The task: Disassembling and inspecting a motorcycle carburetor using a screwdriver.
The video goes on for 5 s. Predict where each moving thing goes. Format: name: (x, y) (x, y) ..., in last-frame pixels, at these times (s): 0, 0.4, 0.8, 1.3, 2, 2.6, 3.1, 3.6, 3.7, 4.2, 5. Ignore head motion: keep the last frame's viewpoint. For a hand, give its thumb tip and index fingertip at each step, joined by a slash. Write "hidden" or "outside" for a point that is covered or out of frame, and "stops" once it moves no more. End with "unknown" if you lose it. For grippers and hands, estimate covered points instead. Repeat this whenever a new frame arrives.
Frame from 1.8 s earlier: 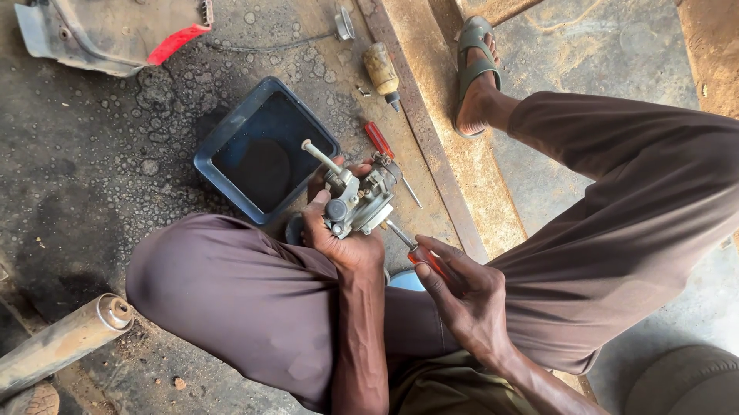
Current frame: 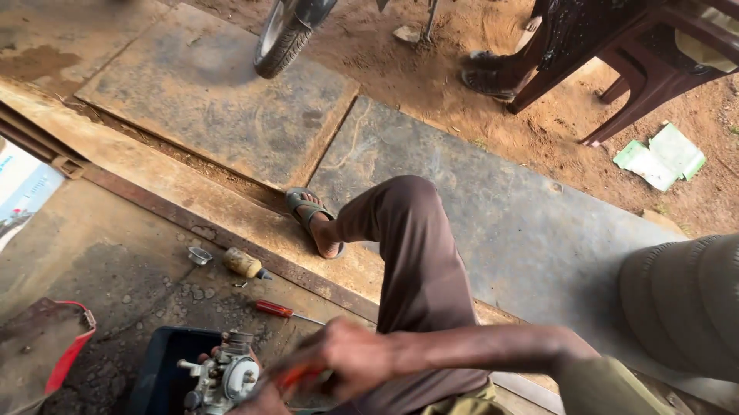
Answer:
metal carburetor body: (225, 378) (234, 371) (242, 353) (237, 355) (240, 354) (241, 354) (240, 356) stops
short red-handled screwdriver: (289, 377) (322, 372) (311, 368) (305, 372) (305, 367) stops
left hand: outside/(207, 404) (192, 404)/(200, 358) (195, 388)/(210, 336) (201, 378)/(202, 343) (206, 378)/(201, 346) (206, 378)/(201, 345) (208, 379)/(201, 346) (207, 380)/(202, 348) stops
right hand: (311, 394)/(271, 380) (322, 388)/(309, 360) (318, 390)/(300, 365) (309, 387)/(296, 357) (310, 380)/(298, 351) stops

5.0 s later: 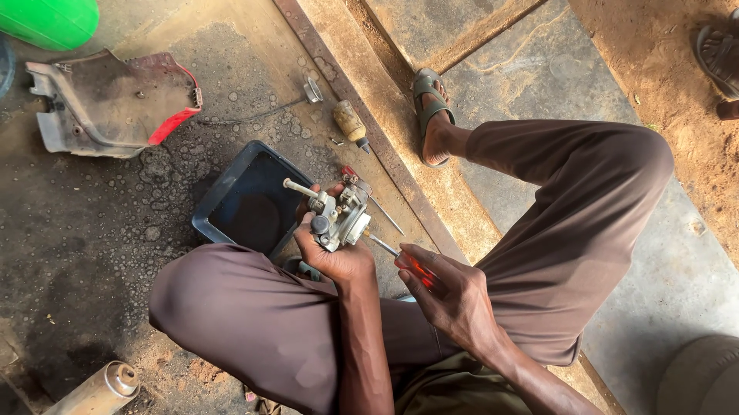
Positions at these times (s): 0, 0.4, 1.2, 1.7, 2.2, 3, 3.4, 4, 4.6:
metal carburetor body: (341, 218) (341, 218) (340, 222) (343, 221) (346, 220) (350, 240) (346, 276) (400, 355) (419, 352)
short red-handled screwdriver: (406, 261) (407, 260) (405, 264) (407, 269) (407, 271) (539, 240) (527, 243) (527, 242) (580, 371)
left hand: (306, 220)/(311, 190) (307, 220)/(313, 191) (306, 224)/(313, 193) (307, 223)/(314, 190) (309, 219)/(318, 185) (302, 242)/(329, 204) (286, 285)/(316, 231) (301, 378)/(367, 267) (335, 362)/(376, 274)
right hand: (405, 276)/(406, 244) (407, 278)/(407, 244) (406, 280)/(406, 248) (402, 281)/(404, 251) (403, 284)/(405, 257) (538, 253)/(531, 242) (528, 252)/(520, 247) (530, 253)/(522, 245) (493, 382)/(520, 351)

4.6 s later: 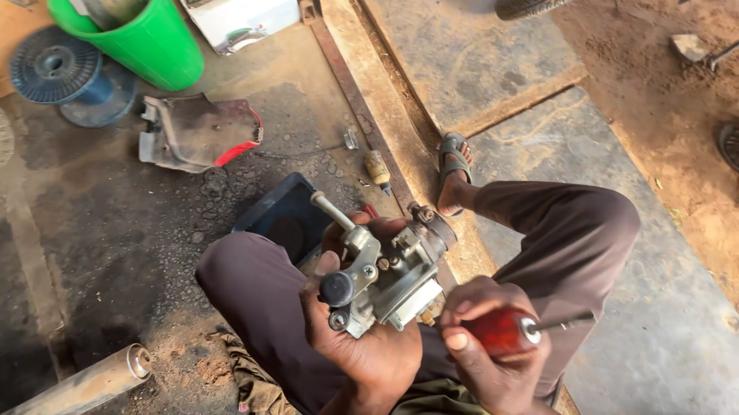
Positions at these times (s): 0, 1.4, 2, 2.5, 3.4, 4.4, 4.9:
metal carburetor body: (381, 277) (379, 274) (396, 301) (391, 301) (476, 354) hidden hidden
short red-handled screwdriver: (517, 331) (562, 296) (521, 409) (545, 407) (580, 298) (539, 274) (575, 280)
left hand: (320, 265)/(360, 217) (314, 267)/(342, 212) (323, 300)/(339, 237) (318, 305)/(342, 231) (344, 348)/(435, 288) unknown
right hand: (446, 334)/(471, 311) (510, 283)/(514, 277) (461, 359)/(486, 340) (485, 361)/(497, 353) (548, 269)/(542, 270) (503, 257)/(504, 254) unknown

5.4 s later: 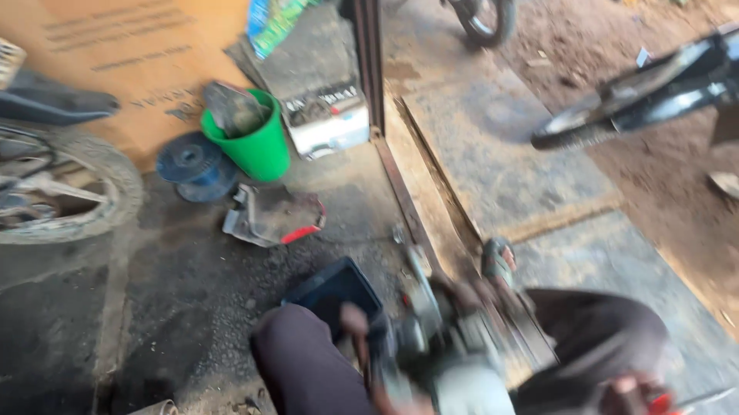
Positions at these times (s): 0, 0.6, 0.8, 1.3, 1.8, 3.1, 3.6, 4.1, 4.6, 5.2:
metal carburetor body: (456, 352) (419, 294) (423, 293) (429, 299) (421, 301) (329, 285) (333, 281) (351, 323) (317, 261) (292, 253)
short red-handled screwdriver: (661, 403) (516, 388) (514, 377) (512, 380) (497, 383) (437, 310) (434, 326) stops
metal float bowl with black hose: (398, 234) (398, 234) (398, 234) (398, 234) (398, 234) (398, 234) (398, 234) (398, 234) (398, 234) (399, 189)
left hand: (345, 335)/(403, 306) (369, 285)/(396, 248) (375, 288)/(402, 247) (378, 298)/(406, 255) (371, 309)/(399, 262) (289, 288)/(301, 276) (288, 282)/(315, 269) (290, 298)/(344, 277) (277, 250)/(303, 237) (254, 237)/(275, 227)
right hand: (635, 383)/(657, 375) (519, 408)/(529, 371) (514, 398)/(525, 362) (514, 401)/(522, 370) (502, 399)/(509, 369) (437, 310)/(442, 307) (430, 287)/(431, 296) (450, 259)/(450, 253) (406, 226)/(407, 204) (397, 198)/(398, 175)

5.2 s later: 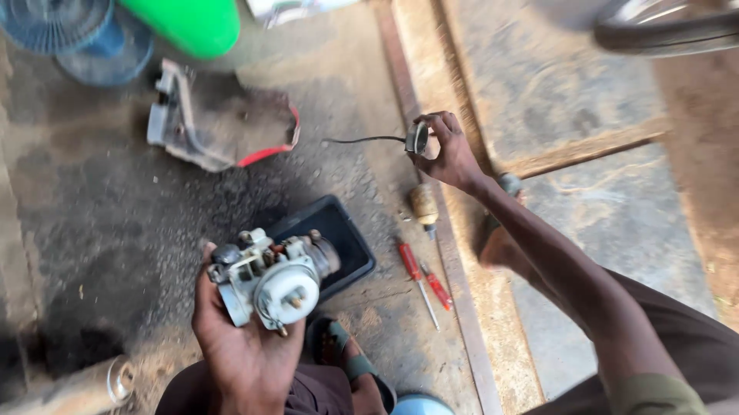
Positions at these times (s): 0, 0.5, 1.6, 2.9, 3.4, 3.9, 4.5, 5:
metal carburetor body: (271, 282) (278, 255) (302, 252) (291, 249) hidden hidden (276, 191) (293, 203)
metal float bowl with black hose: (418, 138) (529, 190) outside outside outside outside outside outside
left hand: (205, 259)/(239, 241) (223, 237)/(257, 221) (261, 234)/(290, 220) (252, 230)/(279, 217) unknown
right hand: (413, 152)/(420, 119) (504, 207)/(541, 162) outside outside outside/(571, 395) outside outside outside

